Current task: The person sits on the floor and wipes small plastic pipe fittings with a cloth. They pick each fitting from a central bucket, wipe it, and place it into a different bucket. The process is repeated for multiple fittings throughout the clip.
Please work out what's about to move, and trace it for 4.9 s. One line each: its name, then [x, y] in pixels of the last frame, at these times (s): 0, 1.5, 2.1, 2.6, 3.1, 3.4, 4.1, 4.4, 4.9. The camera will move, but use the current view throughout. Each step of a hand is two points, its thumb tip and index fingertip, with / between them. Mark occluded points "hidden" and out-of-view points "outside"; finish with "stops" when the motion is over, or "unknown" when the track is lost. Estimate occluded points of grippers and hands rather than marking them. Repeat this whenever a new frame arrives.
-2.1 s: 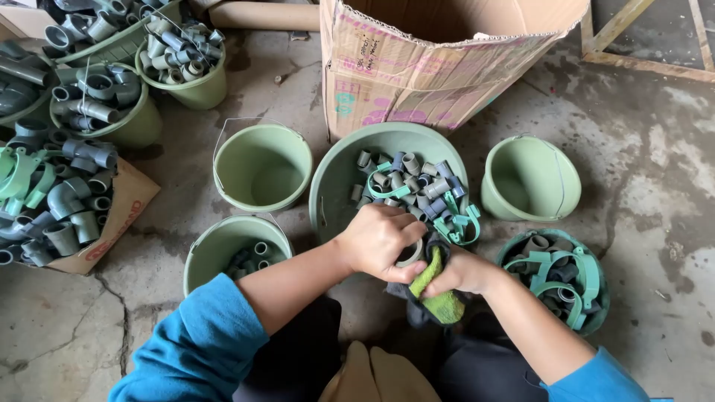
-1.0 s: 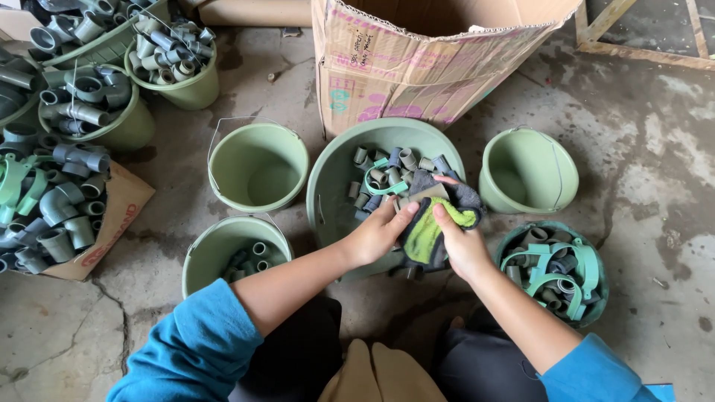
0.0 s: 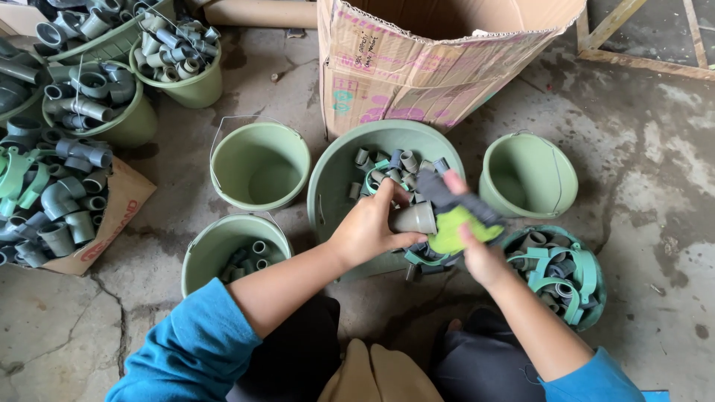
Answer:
gray and lime-green cloth: [456, 221] [440, 266] [495, 224] [466, 233] [478, 232] [479, 234] [458, 242] [453, 258] [438, 235]
gray plastic pipe adapter: [413, 219] [431, 241] [411, 192] [428, 216] [443, 213] [439, 215] [425, 220] [406, 227] [407, 237]
left hand: [421, 240]/[405, 199] [430, 250]/[426, 218] [403, 207]/[401, 175] [428, 235]/[415, 204] [432, 245]/[444, 205] [425, 227]/[422, 205] [407, 200]/[412, 207] [400, 195]/[403, 240] [405, 201]/[399, 225]
right hand: [466, 213]/[461, 165] [454, 198]/[421, 210] [519, 207]/[504, 194] [438, 234]/[456, 213] [450, 223]/[468, 218] [446, 232]/[469, 213] [446, 236]/[454, 224] [438, 241]/[437, 239] [426, 250]/[425, 215]

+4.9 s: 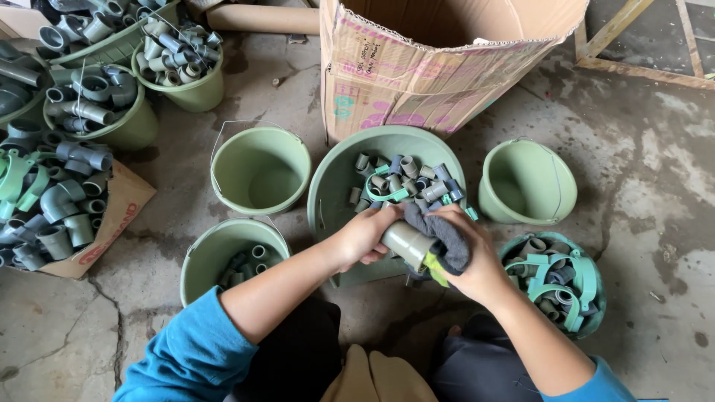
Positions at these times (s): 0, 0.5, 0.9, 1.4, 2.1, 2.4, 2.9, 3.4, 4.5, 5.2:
gray and lime-green cloth: [440, 241] [446, 279] [469, 229] [455, 255] [469, 241] [465, 263] [446, 251] [470, 237] [297, 244] [269, 251]
gray plastic pipe adapter: [409, 242] [433, 229] [411, 207] [427, 236] [436, 217] [408, 232] [413, 238] [422, 201] [220, 286] [244, 289]
left hand: [408, 207]/[401, 230] [440, 251]/[436, 204] [417, 231]/[416, 185] [419, 245]/[427, 222] [421, 229]/[430, 193] [397, 199]/[402, 230] [401, 204]/[401, 227] [408, 219]/[414, 178] [212, 294]/[207, 288] [253, 283]/[238, 276]
right hand: [428, 256]/[427, 221] [420, 248]/[421, 225] [455, 217]/[460, 206] [418, 259]/[433, 225] [438, 226]/[458, 227] [430, 249]/[440, 238] [436, 251]/[431, 222] [484, 196]/[459, 208] [265, 213]/[277, 231] [228, 232]/[266, 243]

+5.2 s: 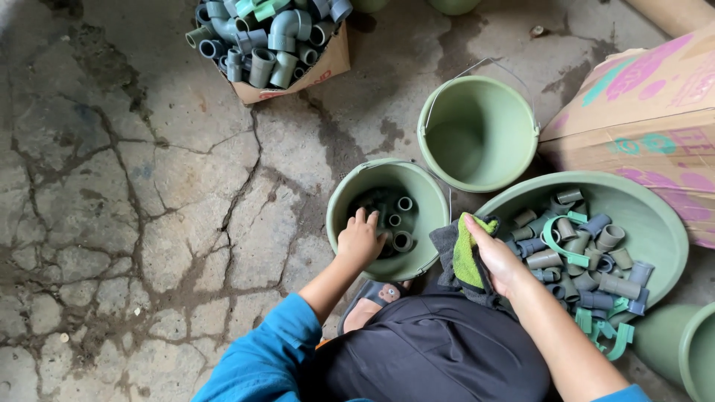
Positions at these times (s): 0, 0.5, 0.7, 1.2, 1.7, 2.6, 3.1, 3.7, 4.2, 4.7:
gray and lime-green cloth: [465, 257] [577, 313] [636, 366] outside [645, 391] [649, 388] outside outside outside outside
gray threaded plastic pipe adapter: [618, 287] [618, 287] [618, 287] [618, 287] [618, 287] [634, 285] [675, 389] outside outside outside
left hand: [386, 235]/[374, 215] [498, 282]/[476, 284] [590, 296]/[566, 310] [696, 385]/[651, 343] [575, 277]/[587, 258] [635, 307]/[644, 280] outside/[674, 371] outside/[681, 374] outside outside
right hand: [450, 214]/[454, 235] [606, 272]/[580, 272] [680, 353]/[657, 337] outside [690, 394]/[661, 380] [667, 391]/[653, 376] outside/[712, 395] outside outside outside

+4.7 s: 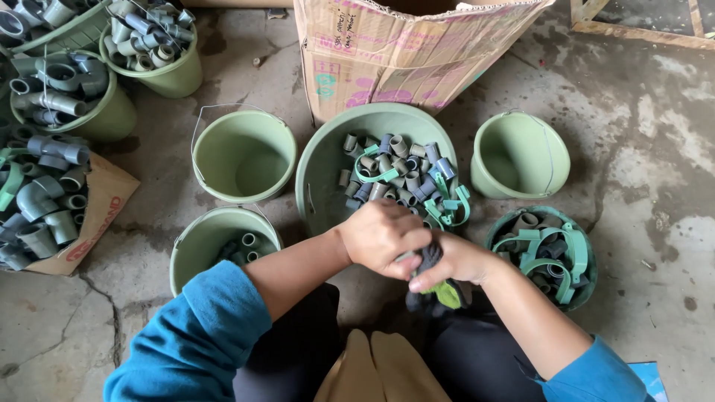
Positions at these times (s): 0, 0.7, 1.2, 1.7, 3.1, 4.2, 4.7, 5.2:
gray and lime-green cloth: [436, 281] [408, 218] [449, 291] [416, 214] [420, 216] [416, 236] [418, 224] [435, 270]
gray threaded plastic pipe adapter: [409, 257] [396, 210] [412, 275] [398, 209] [400, 210] [393, 225] [397, 200] [407, 207]
left hand: [419, 264]/[421, 246] [403, 192]/[391, 218] [406, 274]/[420, 251] [390, 189]/[387, 212] [397, 224]/[404, 192] [402, 204]/[388, 235] [395, 197]/[387, 187] [390, 213]/[395, 184]
right hand: [412, 294]/[407, 267] [403, 234]/[413, 203] [437, 296]/[413, 284] [417, 225]/[419, 187] [437, 187]/[420, 159] [391, 246]/[398, 217] [420, 202]/[419, 183] [435, 187]/[416, 207]

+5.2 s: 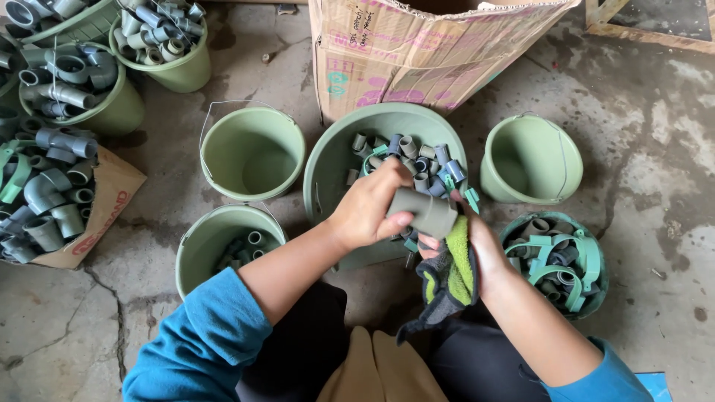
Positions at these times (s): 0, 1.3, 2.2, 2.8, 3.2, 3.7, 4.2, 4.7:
gray and lime-green cloth: [449, 277] [456, 239] [465, 221] [458, 227] [455, 217] [452, 246] [450, 237] [462, 227]
gray threaded plastic pipe adapter: [422, 212] [430, 208] [431, 202] [428, 199] [422, 189] [407, 161] [435, 198] [430, 212]
left hand: [408, 219]/[412, 189] [424, 232]/[422, 192] [420, 201]/[424, 185] [422, 206]/[425, 185] [431, 219]/[420, 193] [419, 188]/[403, 153] [431, 207]/[432, 209] [422, 196]/[414, 216]
right hand: [452, 192]/[430, 212] [436, 227]/[452, 216] [436, 228]/[466, 212] [436, 227]/[461, 218] [429, 216]/[451, 206] [436, 239]/[437, 223] [439, 228]/[444, 191] [436, 235]/[457, 224]

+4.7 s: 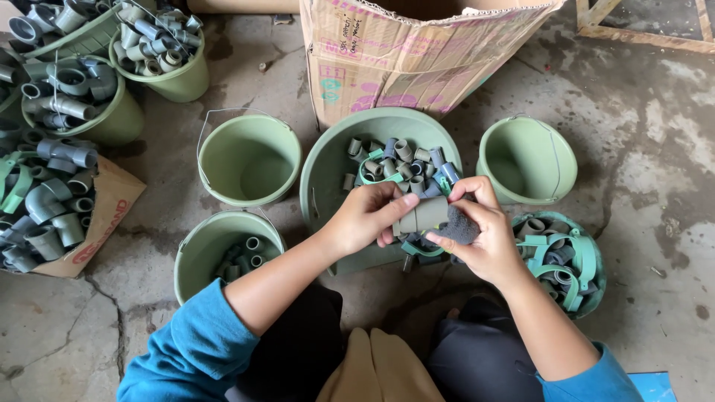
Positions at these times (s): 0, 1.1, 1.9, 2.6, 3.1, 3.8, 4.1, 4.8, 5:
gray and lime-green cloth: [454, 228] [455, 209] [447, 205] [415, 240] [280, 236] [263, 247] [265, 244] [432, 246] [438, 263]
gray threaded plastic pipe adapter: [421, 214] [404, 215] [405, 199] [368, 223] [188, 265] [234, 261] [238, 256] [245, 251] [245, 251]
left hand: [412, 198]/[406, 218] [400, 190]/[404, 236] [415, 226]/[402, 184] [359, 247]/[358, 192] [210, 279]/[188, 262] [252, 268]/[237, 252] [252, 271]/[236, 255] [407, 233]/[402, 177] [433, 240]/[425, 204]
right hand: [427, 237]/[448, 226] [435, 214]/[432, 212] [433, 221]/[443, 193] [407, 174]/[394, 181] [260, 196]/[251, 215] [243, 242]/[254, 237] [248, 236]/[256, 228] [429, 225]/[422, 218] [427, 216]/[413, 229]

